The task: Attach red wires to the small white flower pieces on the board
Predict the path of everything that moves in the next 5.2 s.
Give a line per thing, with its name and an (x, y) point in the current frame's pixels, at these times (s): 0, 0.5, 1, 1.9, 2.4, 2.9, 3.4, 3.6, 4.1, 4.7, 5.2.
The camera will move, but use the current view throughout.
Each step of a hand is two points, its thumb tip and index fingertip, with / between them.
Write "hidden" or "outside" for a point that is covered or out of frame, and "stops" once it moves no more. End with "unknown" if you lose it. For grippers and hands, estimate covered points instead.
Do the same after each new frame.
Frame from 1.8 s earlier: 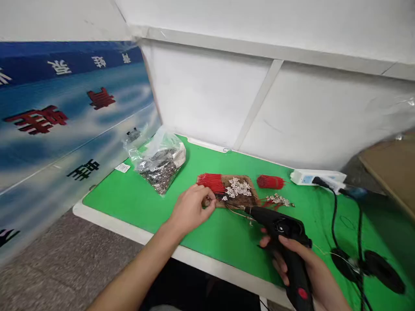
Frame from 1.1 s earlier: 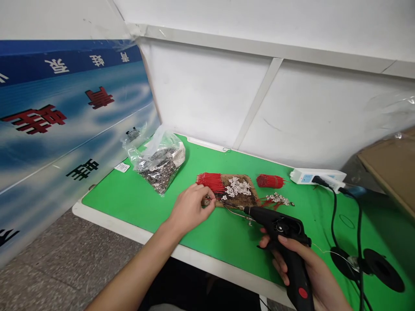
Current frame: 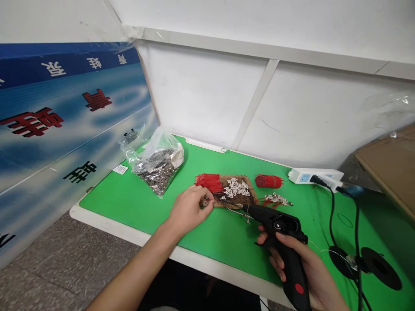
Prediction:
black soldering gun: (285, 234) (286, 234) (285, 234) (299, 238) (305, 239) (309, 242) (316, 243) (319, 244) (328, 248) (321, 241) (314, 238)
short red wire: (217, 200) (217, 199) (217, 200) (218, 200) (218, 200) (218, 201) (217, 200) (223, 199) (275, 206) hidden hidden
small white flower piece: (223, 198) (223, 198) (223, 198) (225, 199) (226, 200) (226, 201) (225, 199) (233, 199) (286, 203) hidden hidden
left hand: (212, 202)/(211, 203) (211, 201)/(211, 203) (212, 202)/(211, 203) (213, 202)/(212, 204) (213, 201)/(213, 203) (214, 200)/(213, 202) (212, 199)/(210, 201) (220, 201)/(217, 201) (270, 206)/(266, 203) (236, 193)/(233, 190) (233, 186)/(232, 189)
right hand: (275, 231)/(261, 228) (275, 232)/(261, 229) (274, 231)/(260, 228) (295, 236)/(277, 229) (302, 238)/(280, 225) (312, 241)/(287, 226) (319, 241)/(292, 226) (322, 243)/(300, 227) (332, 246)/(310, 231) (323, 241)/(302, 227) (317, 240)/(295, 226)

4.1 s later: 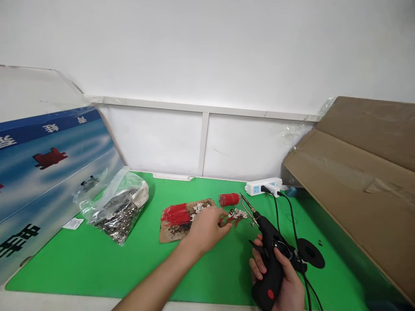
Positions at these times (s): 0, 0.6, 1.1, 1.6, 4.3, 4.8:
black soldering gun: (273, 249) (267, 244) (265, 244) (263, 245) hidden (252, 245)
left hand: (229, 224)/(227, 221) (201, 219)/(199, 217) (197, 212)/(198, 216) (179, 224)/(179, 226) (172, 216)/(173, 218) (171, 223)/(171, 227)
right hand: (274, 246)/(260, 237) (267, 243)/(255, 236) (266, 244)/(252, 237) (262, 245)/(249, 238) unknown

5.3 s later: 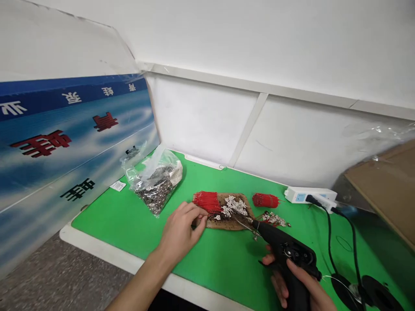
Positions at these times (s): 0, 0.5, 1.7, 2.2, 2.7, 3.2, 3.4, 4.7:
black soldering gun: (296, 260) (292, 258) (277, 255) stops

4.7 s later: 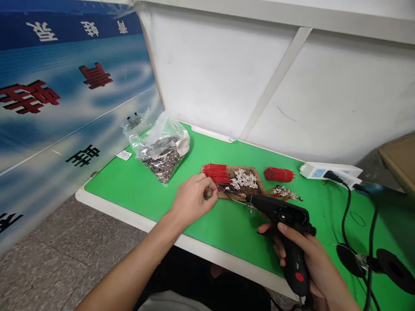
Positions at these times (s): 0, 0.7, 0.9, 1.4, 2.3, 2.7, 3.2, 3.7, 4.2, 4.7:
black soldering gun: (287, 225) (287, 224) (295, 227) (313, 235) (341, 244) (330, 240) (301, 234) (296, 233) (295, 232) (304, 236)
short red wire: (220, 189) (220, 189) (220, 189) (220, 189) (266, 192) hidden hidden hidden hidden hidden
small white flower piece: (227, 188) (227, 188) (227, 188) (226, 189) (272, 193) hidden hidden hidden hidden hidden
left hand: (214, 192)/(213, 194) (214, 192)/(213, 193) (214, 192)/(213, 193) (213, 192)/(212, 194) (258, 192)/(257, 193) (232, 170)/(228, 171) (221, 177)/(219, 165) (217, 169)/(217, 166) (217, 169)/(217, 168) (220, 175)/(220, 172)
right hand: (277, 220)/(261, 228) (277, 221)/(263, 217) (289, 223)/(271, 217) (314, 236)/(290, 221) (341, 241)/(319, 225) (331, 239)/(307, 224) (295, 231)/(271, 233) (288, 228)/(268, 228) (289, 229)/(264, 235) (299, 237)/(276, 228)

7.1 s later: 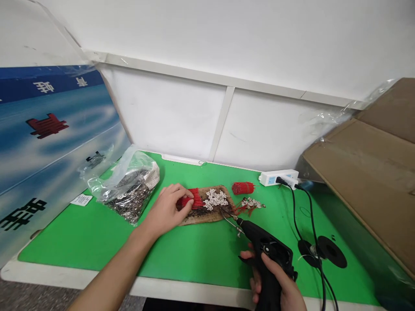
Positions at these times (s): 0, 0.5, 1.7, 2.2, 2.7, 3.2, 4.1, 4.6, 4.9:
black soldering gun: (267, 253) (274, 260) (273, 261) (272, 239) (275, 241) (274, 240) (275, 242) stops
small white flower piece: hidden hidden hidden hidden (211, 209) (209, 205) (203, 212) stops
left hand: (192, 201)/(192, 200) (192, 201)/(193, 200) (193, 201)/(192, 200) (194, 201)/(195, 201) (212, 212)/(212, 207) (210, 210)/(209, 208) (191, 201)/(189, 200) stops
right hand: (262, 252)/(243, 253) (266, 260)/(249, 253) (269, 258)/(255, 250) (271, 241)/(256, 232) (274, 239)/(260, 229) (273, 237)/(260, 228) (273, 239)/(260, 230) stops

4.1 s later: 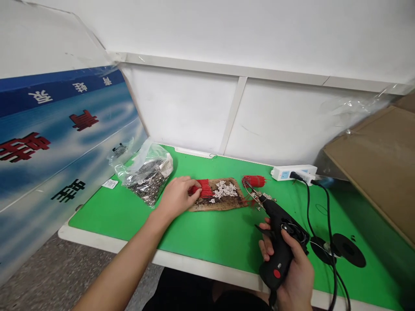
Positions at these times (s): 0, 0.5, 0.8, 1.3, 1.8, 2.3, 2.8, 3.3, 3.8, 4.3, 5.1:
black soldering gun: (283, 232) (282, 233) (282, 235) (275, 234) (271, 234) (270, 233) (269, 235) (269, 234) (269, 234) (262, 234) (261, 233)
left hand: (201, 190)/(199, 190) (200, 190)/(198, 187) (199, 188)/(198, 189) (197, 194)/(196, 195) (201, 202)/(201, 204) (202, 203)/(201, 204) (201, 204)/(201, 205) (202, 205)/(202, 208) (202, 204)/(201, 207) (200, 205)/(199, 207) (198, 206)/(198, 207)
right hand: (281, 229)/(269, 221) (280, 230)/(267, 221) (280, 231)/(266, 222) (273, 233)/(258, 224) (267, 232)/(254, 224) (267, 233)/(254, 225) (265, 231)/(253, 224) (265, 233)/(252, 225) (265, 232)/(252, 226) (255, 232)/(244, 234) (253, 230)/(243, 229)

